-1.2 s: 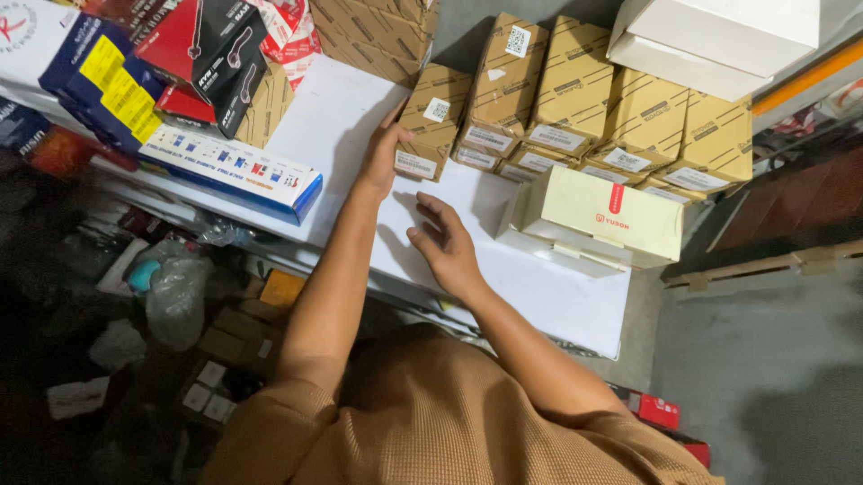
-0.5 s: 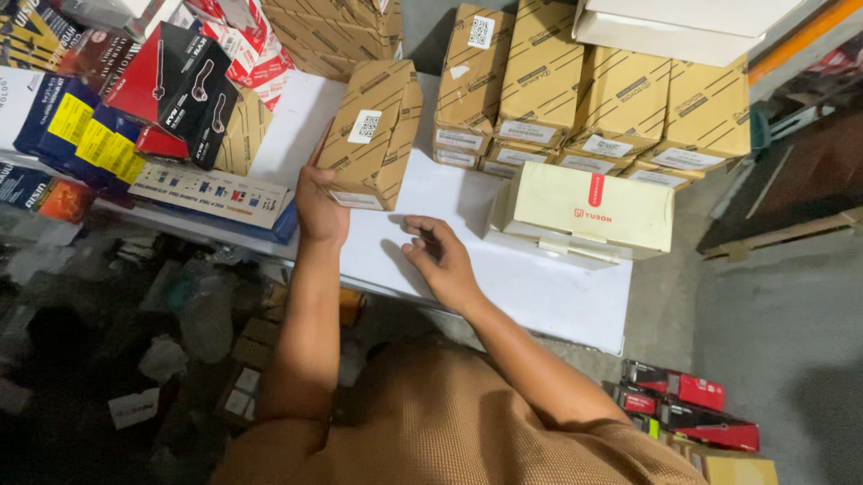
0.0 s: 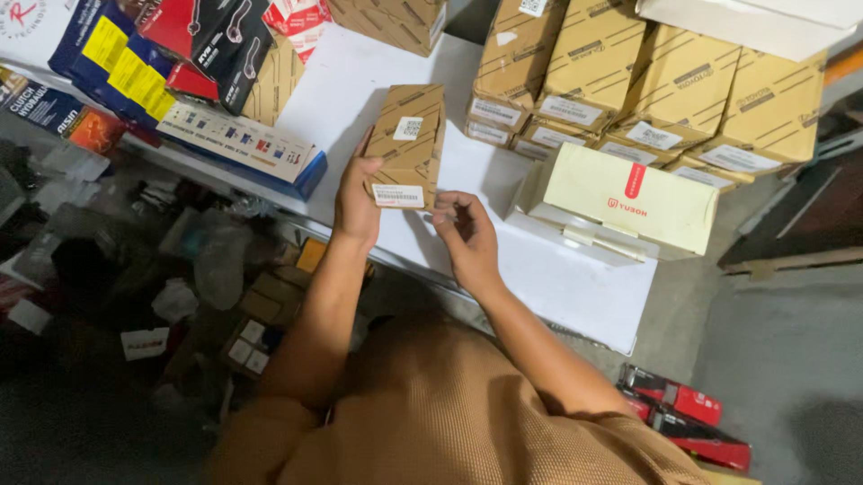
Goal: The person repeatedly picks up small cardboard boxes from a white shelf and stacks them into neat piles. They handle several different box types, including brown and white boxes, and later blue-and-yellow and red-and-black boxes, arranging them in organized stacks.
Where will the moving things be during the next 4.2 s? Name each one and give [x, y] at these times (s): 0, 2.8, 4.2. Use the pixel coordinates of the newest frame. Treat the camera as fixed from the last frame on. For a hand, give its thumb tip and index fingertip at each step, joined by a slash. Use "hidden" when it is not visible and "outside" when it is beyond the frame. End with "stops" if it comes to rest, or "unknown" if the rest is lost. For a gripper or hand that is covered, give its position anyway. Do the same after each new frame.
brown cardboard parts box: [407, 145] [411, 163] [411, 163]
left hand: [373, 161]/[386, 124] outside outside
right hand: [436, 219]/[440, 201] outside outside

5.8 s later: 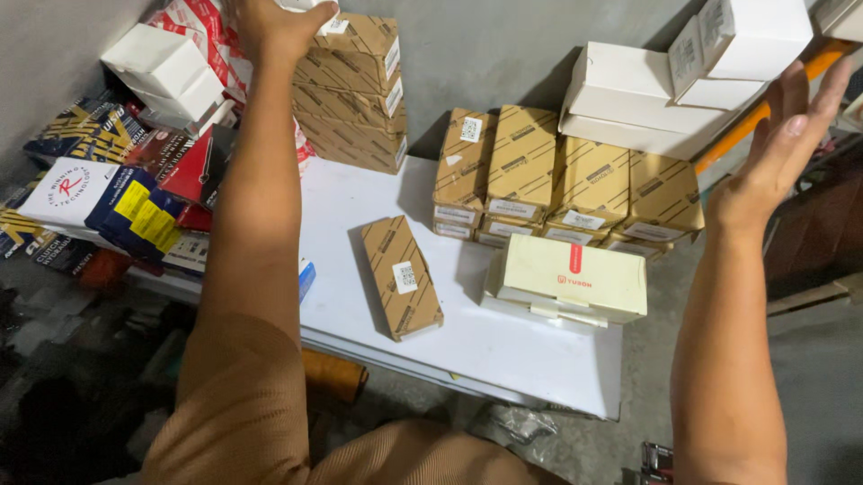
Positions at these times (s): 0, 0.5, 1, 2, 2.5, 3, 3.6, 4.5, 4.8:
brown cardboard parts box: [348, 47] [348, 47] [348, 47] [348, 47] [342, 80] [338, 104] [327, 116] [364, 230] [364, 258]
bunch of small white boxes marked 1.1: [313, 13] hidden hidden [639, 79] [639, 79] [639, 79] [639, 79] hidden hidden
right hand: [794, 128]/[842, 82] [798, 134]/[848, 97] [750, 97]/[793, 60] [810, 176]/outside [526, 339]/[535, 302] [487, 291]/[486, 267] [492, 289]/[487, 268] [424, 240]/[435, 173] [411, 268]/[415, 217]

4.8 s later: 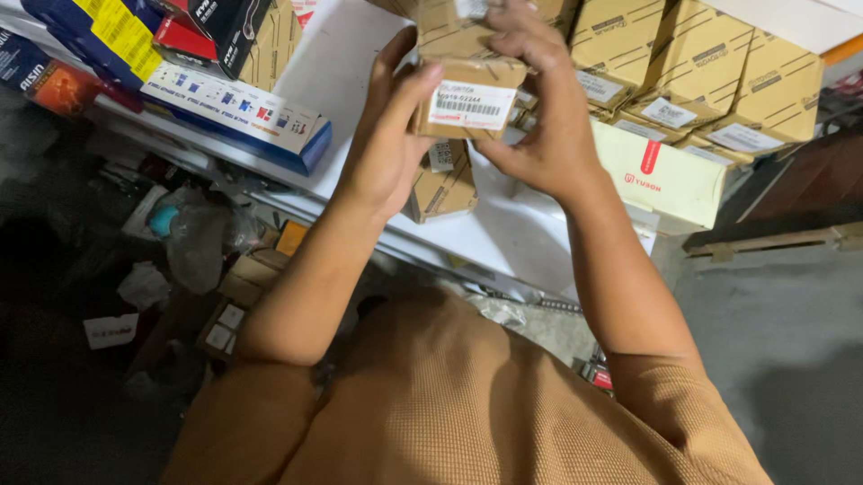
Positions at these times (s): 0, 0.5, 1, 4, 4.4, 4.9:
brown cardboard parts box: [469, 70] [443, 126] [436, 138] [436, 179] stops
brown cardboard parts box: hidden hidden hidden [386, 41] [384, 95] [409, 101]
left hand: [429, 73]/[420, 23] [416, 161]/[394, 107] [398, 165]/[385, 130] [345, 20]/outside [342, 76]/[342, 48] [373, 103]/[386, 68]
right hand: [469, 124]/[499, 45] [456, 169]/[466, 109] [479, 190]/[473, 125] [441, 171]/[431, 131] [472, 107]/[442, 71] [450, 82]/[410, 70]

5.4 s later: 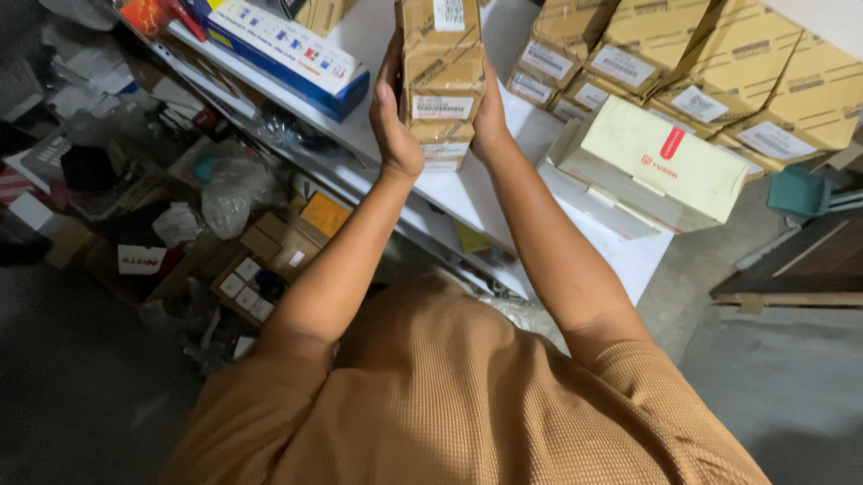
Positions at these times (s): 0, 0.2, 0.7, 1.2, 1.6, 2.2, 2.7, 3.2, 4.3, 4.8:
brown cardboard parts box: [444, 57] [443, 62] [449, 67] [419, 37] [434, 50] stops
brown cardboard parts box: hidden hidden hidden hidden hidden outside outside [686, 17] [629, 26] outside
left hand: [381, 88]/[400, 36] [377, 91]/[397, 34] [383, 98]/[399, 44] [382, 120]/[379, 64] outside outside outside outside [567, 72]/outside [495, 0]/outside
right hand: [483, 54]/[454, 35] [479, 58]/[457, 36] [488, 64]/[456, 48] [462, 74]/[436, 52] [474, 144]/[476, 117] [463, 171]/[468, 139] [501, 140]/[483, 126] [635, 47]/outside [527, 89]/[589, 24] [759, 43]/outside

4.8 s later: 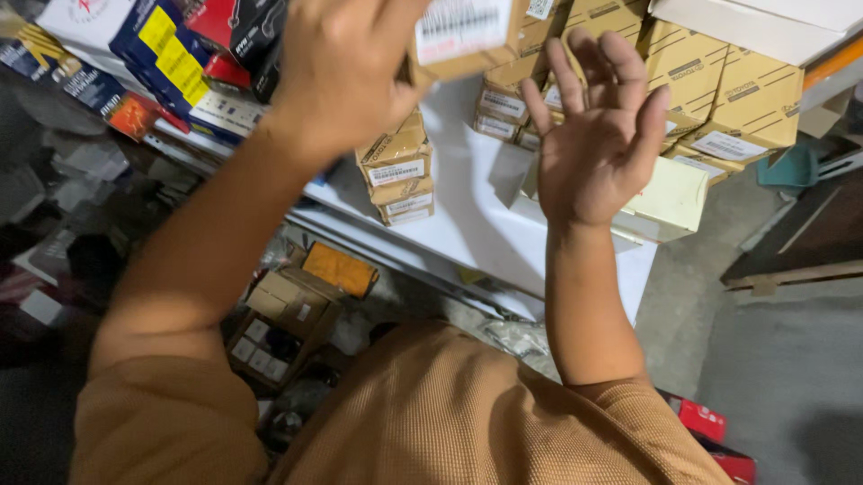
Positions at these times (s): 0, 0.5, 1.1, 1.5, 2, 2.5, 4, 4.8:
brown cardboard parts box: [461, 34] outside outside [318, 24] [512, 342] [568, 268] [624, 360] [562, 279]
brown cardboard parts box: [429, 15] [429, 15] outside outside [683, 374] [680, 360] [642, 298] [618, 201]
left hand: [430, 80]/[425, 6] [338, 26]/outside [265, 99]/[123, 19] [379, 137]/[247, 36] [509, 431]/[489, 343] [570, 297]/[552, 237] [587, 390]/[614, 266] [598, 350]/[496, 250]
right hand: [669, 88]/[605, 37] outside [418, 21]/outside outside [738, 427]/[747, 308] [597, 329]/[681, 263] [626, 373]/[640, 249] [578, 290]/[646, 240]

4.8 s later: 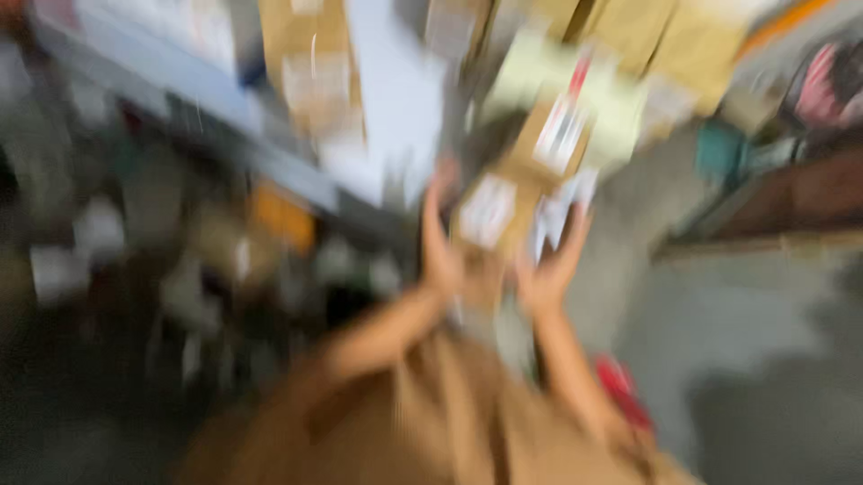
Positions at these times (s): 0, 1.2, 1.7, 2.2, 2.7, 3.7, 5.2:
brown cardboard parts box: [341, 142] [341, 142] [341, 142] [341, 142] [340, 123] outside hidden
brown cardboard parts box: [332, 114] [332, 114] [332, 114] [332, 114] [329, 95] outside outside
brown cardboard parts box: [310, 61] [310, 61] [310, 61] [310, 61] outside outside outside
brown cardboard parts box: [488, 218] [450, 165] [491, 155] [510, 139] stops
brown cardboard parts box: [553, 141] [554, 167] [567, 195] [598, 168] [593, 162] stops
left hand: [514, 291]/[423, 184] [423, 200]/[442, 125] [460, 177]/[490, 109] [486, 183]/[448, 101] [372, 107]/[286, 87] outside outside
right hand: [509, 238]/[579, 191] [511, 211]/[615, 166] [571, 232]/[610, 161] [561, 210]/[650, 159] [538, 238]/[612, 204] [545, 242]/[615, 219] [570, 239]/[646, 236]

